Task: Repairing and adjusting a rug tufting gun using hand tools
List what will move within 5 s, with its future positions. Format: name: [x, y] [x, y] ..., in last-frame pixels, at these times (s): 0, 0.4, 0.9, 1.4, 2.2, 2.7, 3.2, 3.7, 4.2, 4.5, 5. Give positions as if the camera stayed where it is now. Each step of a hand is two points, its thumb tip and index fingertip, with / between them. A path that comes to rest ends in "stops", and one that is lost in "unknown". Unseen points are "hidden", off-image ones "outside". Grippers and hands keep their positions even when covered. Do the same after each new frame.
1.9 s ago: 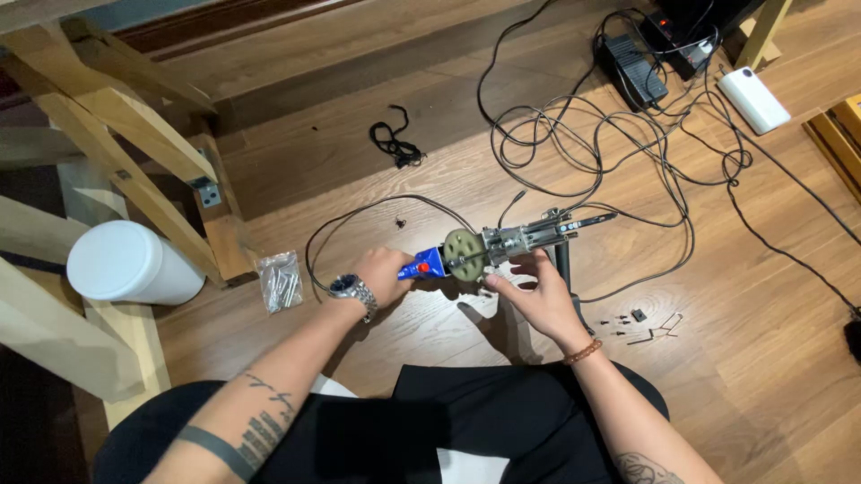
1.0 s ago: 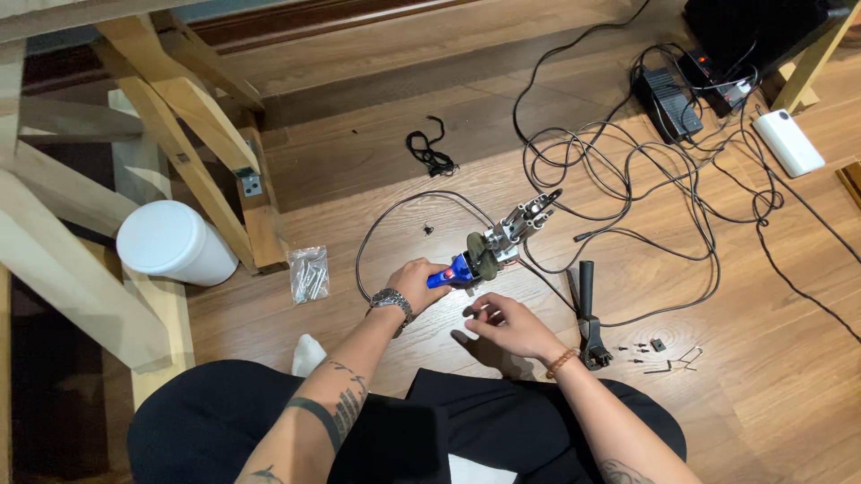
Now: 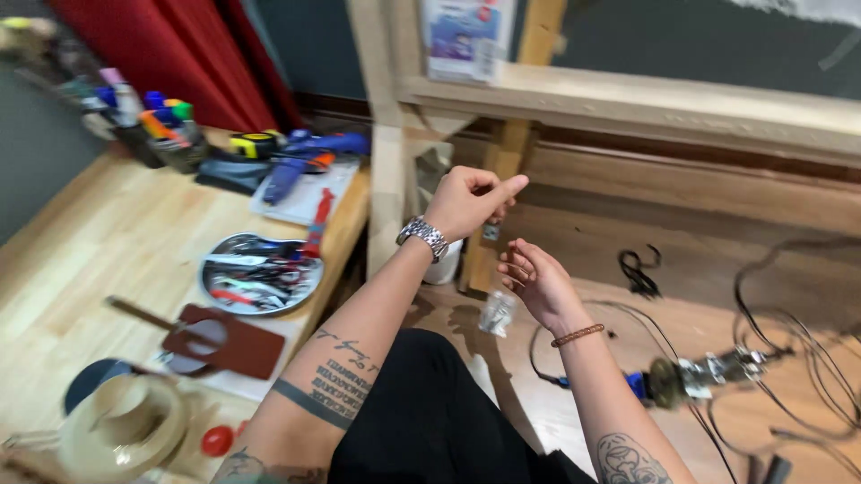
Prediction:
metal file with yellow and black handle: hidden [27, 43] [27, 43] [27, 43] [27, 43] [17, 23] outside [262, 57] [434, 152] [424, 220] [425, 274]
left hand: [523, 184]/[514, 204] [391, 79]/[374, 111] [9, 42]/[30, 71] outside [68, 55]/[16, 1] [7, 21]/outside outside outside [425, 23]/[390, 29] outside/[350, 482] outside
right hand: [517, 242]/[509, 245] [420, 211]/[416, 214] [267, 177]/[269, 185] [231, 139]/[232, 156] [293, 97]/[272, 127] [350, 102]/[331, 129] [366, 106]/[348, 129] [340, 109]/[319, 122] [440, 187]/[439, 167] [409, 237]/[401, 223] [411, 239]/[418, 240]

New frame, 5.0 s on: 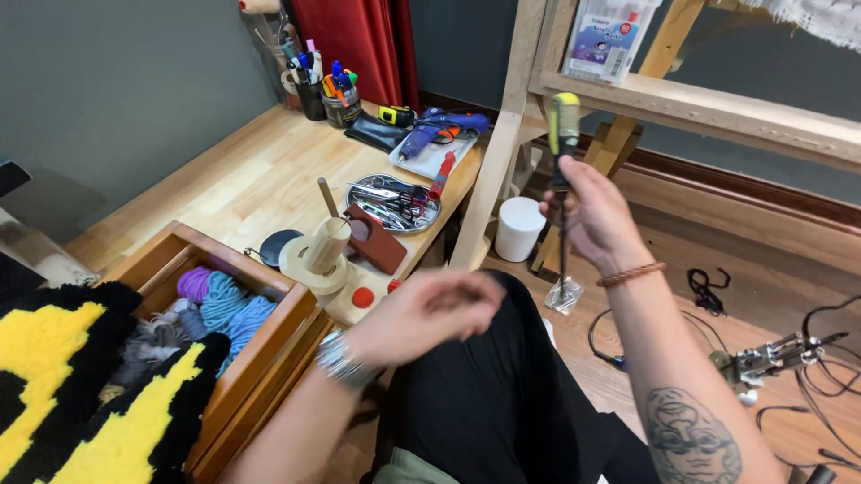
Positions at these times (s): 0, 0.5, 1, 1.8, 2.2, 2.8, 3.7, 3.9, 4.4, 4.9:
metal tufting gun with blue handle: [747, 366] [747, 366] [747, 366] [730, 379] [735, 389] [743, 335] [746, 315] stops
metal file with yellow and black handle: [562, 188] [659, 256] [677, 309] [782, 432] [782, 454] [777, 415] [790, 381] [798, 388] [800, 394] [798, 401]
left hand: [491, 317]/[500, 303] [628, 225]/[637, 264] [699, 300]/[698, 293] [663, 392]/[656, 370] [674, 411]/[663, 402] [689, 371]/[679, 373] [702, 352]/[686, 354] [700, 348]/[683, 350] [694, 338]/[675, 334] [688, 338]/[668, 330]
right hand: [561, 159]/[560, 166] [652, 281]/[650, 252] [712, 331]/[691, 312] [744, 393]/[764, 410] [761, 417]/[774, 427] [765, 411]/[786, 398] [806, 379]/[803, 359] [820, 384]/[808, 364] [822, 389]/[811, 368] [800, 393]/[817, 372]

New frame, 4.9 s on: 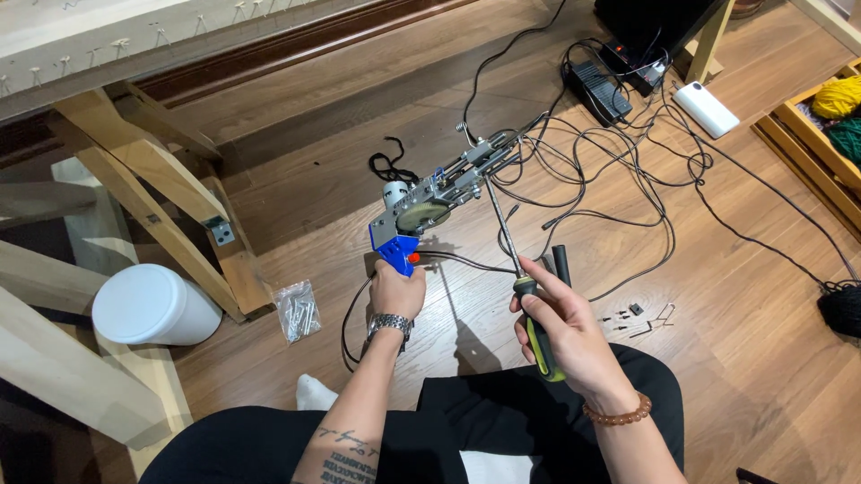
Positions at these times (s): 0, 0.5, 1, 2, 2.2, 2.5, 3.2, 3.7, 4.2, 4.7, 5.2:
metal tufting gun with blue handle: [429, 202] [428, 200] [425, 199] [435, 201] [440, 202] [442, 203] [445, 208] [443, 206] [440, 209] [444, 205] [446, 196]
metal file with yellow and black handle: [522, 280] [519, 280] [522, 277] [531, 293] [533, 293] [532, 293] [532, 300] [535, 299] [534, 298] [539, 291] [540, 286]
left hand: [417, 273]/[398, 273] [414, 270]/[396, 269] [409, 269]/[396, 271] [413, 268]/[395, 268] [417, 269]/[399, 269] [418, 272]/[397, 268] [419, 268]/[396, 265] [416, 257]/[390, 258] [408, 251]/[382, 248] [413, 251]/[385, 249] [416, 252]/[389, 252]
right hand: [525, 301]/[516, 257] [521, 301]/[514, 259] [521, 306]/[522, 260] [527, 312]/[533, 303] [531, 297]/[514, 300] [525, 299]/[515, 294] [534, 283]/[517, 283] [530, 284]/[525, 274] [529, 280]/[530, 268] [533, 266]/[537, 252] [534, 249]/[540, 238]

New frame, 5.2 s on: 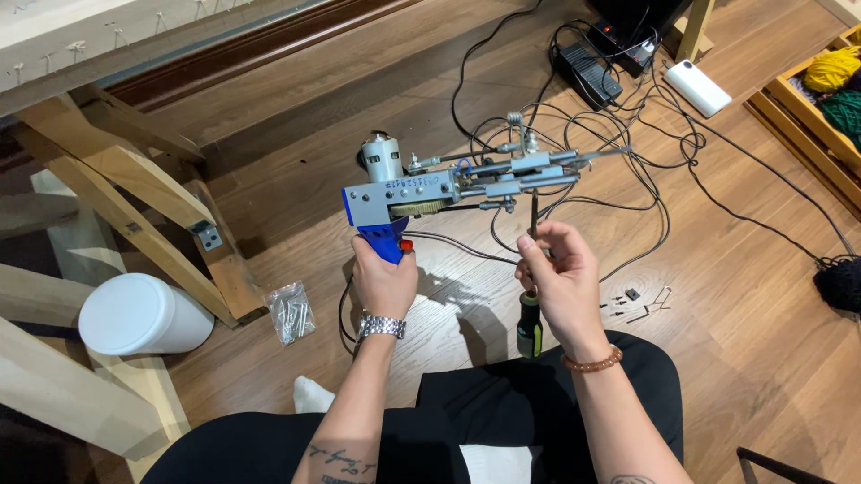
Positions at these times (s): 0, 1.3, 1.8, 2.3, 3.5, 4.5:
metal tufting gun with blue handle: [433, 190] [422, 184] [421, 187] [452, 208] [473, 226] [475, 225]
metal file with yellow and black handle: [531, 278] [462, 324] stops
left hand: [406, 247]/[378, 249] [401, 261]/[385, 258] [405, 264]/[387, 260] [423, 269]/[401, 266] [428, 269]/[400, 257] [422, 271]/[396, 257]
right hand: [524, 240]/[530, 228] [473, 283]/[487, 281] [466, 275]/[467, 274] [607, 290]/[606, 288] [607, 234]/[607, 228] [616, 227]/[616, 230]

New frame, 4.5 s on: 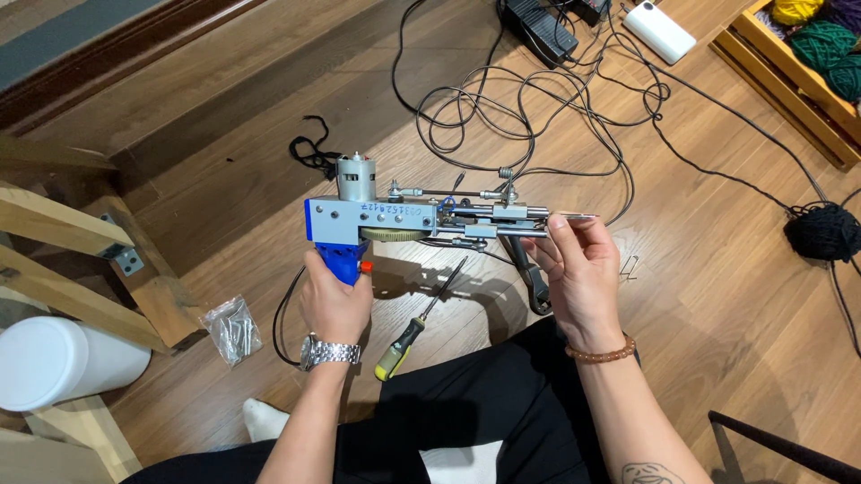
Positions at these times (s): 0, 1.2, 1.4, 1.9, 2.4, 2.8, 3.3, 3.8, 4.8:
metal tufting gun with blue handle: [414, 221] [410, 221] [409, 220] [394, 214] [397, 219] [395, 219] [394, 219] [395, 219] [388, 247]
left hand: [360, 279]/[329, 266] [359, 270]/[330, 239] [358, 271]/[329, 239] [342, 275]/[316, 254] [341, 274]/[317, 253] [343, 276]/[318, 250] [345, 274]/[319, 243] [343, 276]/[319, 254] [336, 273]/[320, 261]
right hand: [557, 216]/[558, 219] [560, 218]/[559, 205] [556, 216]/[554, 204] [543, 209]/[539, 202] [538, 223]/[539, 211] [534, 224]/[535, 212] [535, 224]/[537, 209] [537, 223]/[541, 213] [526, 254]/[532, 233]

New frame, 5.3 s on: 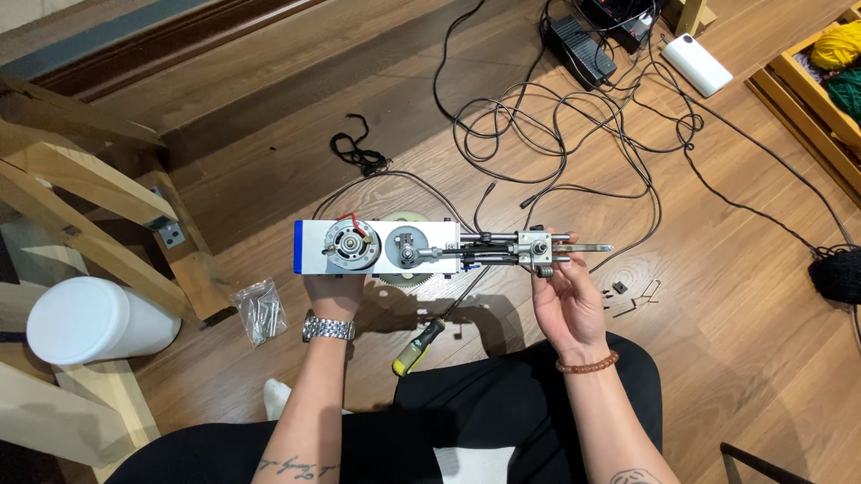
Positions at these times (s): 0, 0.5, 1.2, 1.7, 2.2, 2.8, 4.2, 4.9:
metal tufting gun with blue handle: [429, 247] [425, 246] [444, 216] stops
left hand: [375, 263]/[363, 252] [376, 261]/[365, 254] [383, 268]/[367, 273] [391, 271]/[379, 269] stops
right hand: [561, 264]/[570, 237] [559, 263]/[568, 231] [576, 228]/[579, 216] [577, 227]/[578, 224] [579, 227]/[580, 225] [579, 229]/[580, 230] [579, 231]/[579, 225] [576, 233]/[574, 217]

